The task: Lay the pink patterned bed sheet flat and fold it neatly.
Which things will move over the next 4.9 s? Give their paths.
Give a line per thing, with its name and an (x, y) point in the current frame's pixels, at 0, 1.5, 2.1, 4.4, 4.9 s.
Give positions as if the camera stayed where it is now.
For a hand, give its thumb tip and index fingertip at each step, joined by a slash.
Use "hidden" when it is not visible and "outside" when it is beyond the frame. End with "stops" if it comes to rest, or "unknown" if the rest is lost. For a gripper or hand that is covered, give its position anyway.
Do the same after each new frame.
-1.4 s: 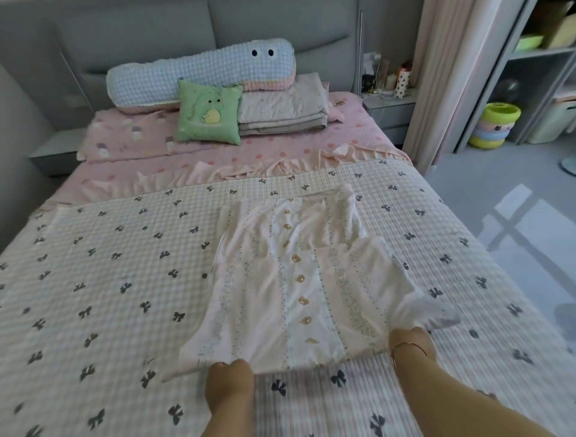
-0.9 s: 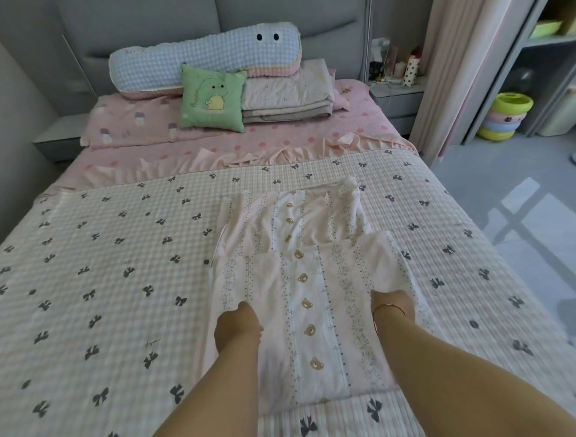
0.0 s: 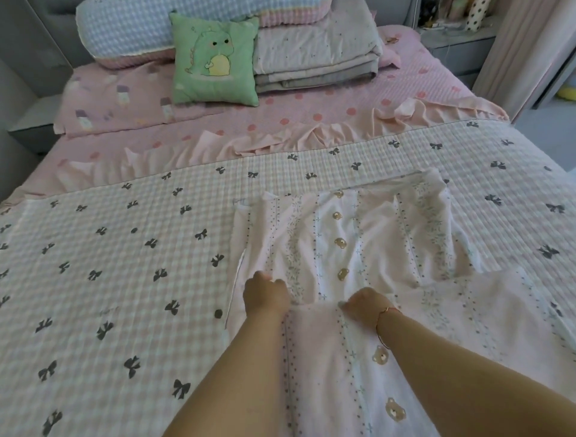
pink patterned bed sheet with bears: (347, 311) (352, 305) (359, 312) (385, 379) (383, 360)
left hand: (274, 281)/(271, 277) (265, 258)/(239, 251) (311, 280)/(305, 256) outside unknown
right hand: (343, 303)/(348, 309) (320, 311)/(336, 289) (346, 291)/(350, 281) outside unknown

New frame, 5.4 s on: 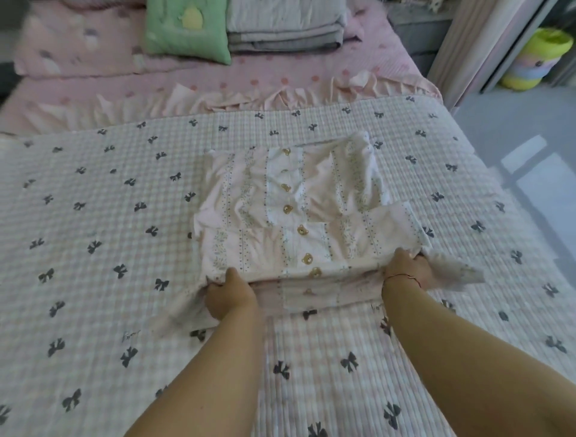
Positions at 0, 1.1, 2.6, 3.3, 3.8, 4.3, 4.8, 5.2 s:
pink patterned bed sheet with bears: (301, 234) (290, 188) (296, 203) (299, 216) (310, 281) stops
left hand: (229, 268)/(224, 281) (258, 216)/(245, 201) (275, 234)/(266, 258) (271, 255)/(274, 269) (282, 342)/(299, 374) (316, 278)/(310, 258) (260, 234)/(236, 223) (308, 235)/(301, 215)
right hand: (403, 252)/(398, 256) (330, 202)/(341, 190) (334, 222)/(335, 231) (334, 243)/(339, 250) (359, 316)/(363, 326) (325, 294)/(329, 269) (331, 244)/(341, 224) (333, 256)/(339, 244)

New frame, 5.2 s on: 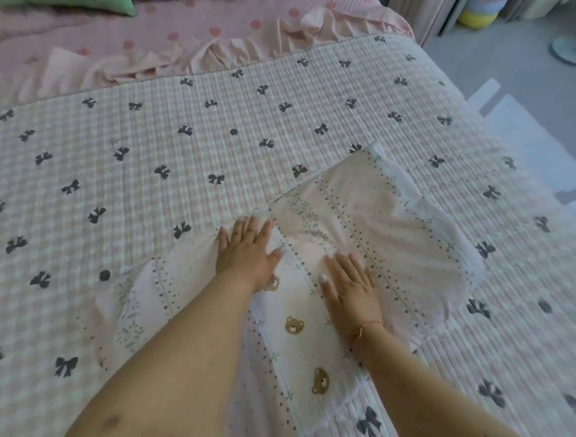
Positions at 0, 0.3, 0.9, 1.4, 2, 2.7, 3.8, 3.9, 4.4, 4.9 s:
pink patterned bed sheet with bears: (290, 302) (288, 301) (307, 318) (290, 311) (234, 253) (272, 317) (273, 320) (273, 320) (275, 328) (367, 373)
left hand: (281, 245)/(267, 217) (284, 245)/(244, 209) (310, 275)/(280, 263) (263, 247)/(252, 259) outside outside/(185, 427) (224, 285)/(193, 264) (224, 284)/(193, 264) (204, 308)/(184, 289) (245, 341)/(221, 284)
right hand: (321, 274)/(326, 251) (343, 291)/(341, 288) (355, 336)/(394, 386) (342, 309)/(345, 297) (410, 43)/(408, 19) (376, 331)/(397, 354) (292, 273)/(312, 227) (293, 274)/(313, 226) (326, 305)/(347, 253) (474, 343)/(497, 263)

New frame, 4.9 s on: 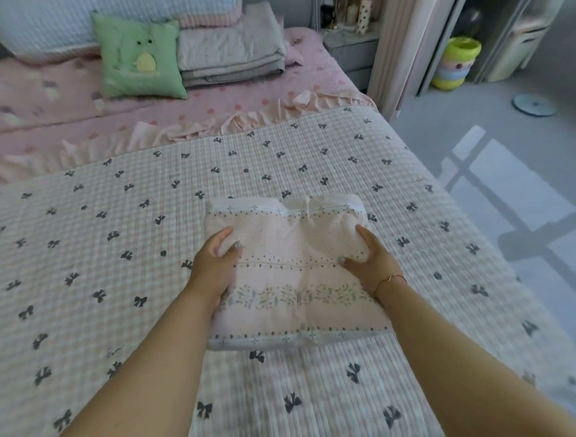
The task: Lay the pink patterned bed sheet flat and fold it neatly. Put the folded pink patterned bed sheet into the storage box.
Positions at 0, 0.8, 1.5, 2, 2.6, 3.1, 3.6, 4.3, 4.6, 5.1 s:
pink patterned bed sheet with bears: (295, 272) (520, 378) hidden hidden hidden outside outside outside outside outside
left hand: (239, 241)/(232, 224) (486, 267)/(481, 230) unknown
right hand: (341, 256)/(359, 225) outside unknown

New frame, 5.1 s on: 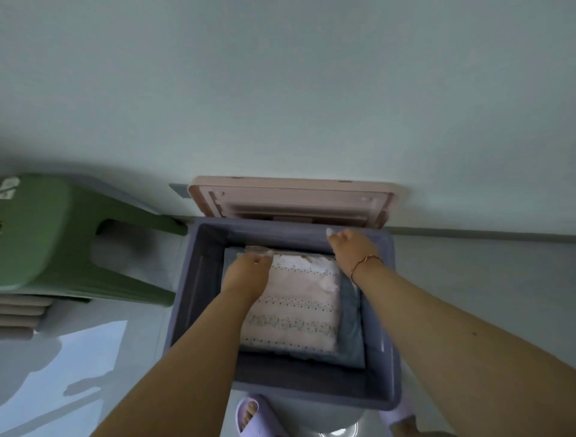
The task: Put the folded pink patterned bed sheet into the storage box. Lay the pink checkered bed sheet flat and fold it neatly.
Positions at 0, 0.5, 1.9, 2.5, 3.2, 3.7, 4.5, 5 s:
left hand: (267, 255)/(266, 266) (399, 131)/(412, 170) unknown
right hand: (329, 228)/(336, 250) outside unknown

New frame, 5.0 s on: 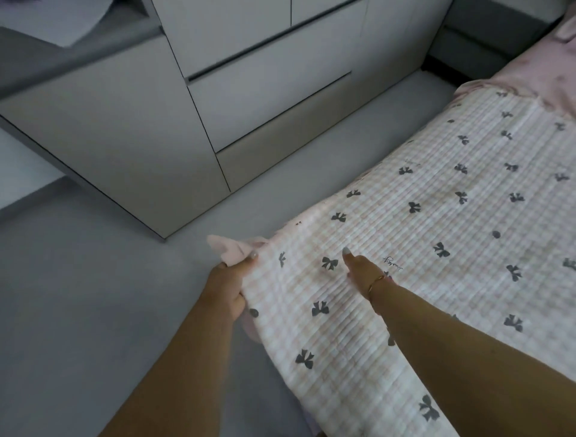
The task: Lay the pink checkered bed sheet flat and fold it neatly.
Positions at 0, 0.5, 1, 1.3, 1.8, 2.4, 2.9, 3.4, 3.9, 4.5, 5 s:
pink checkered bed sheet with bows and ruffles: (441, 270) (465, 286) (555, 345) outside outside outside outside outside outside outside outside
left hand: (263, 254)/(263, 252) (323, 357)/(320, 315) outside/(405, 408) outside outside unknown
right hand: (346, 252)/(345, 271) (360, 220)/(371, 226) (564, 253)/(540, 255) outside outside unknown

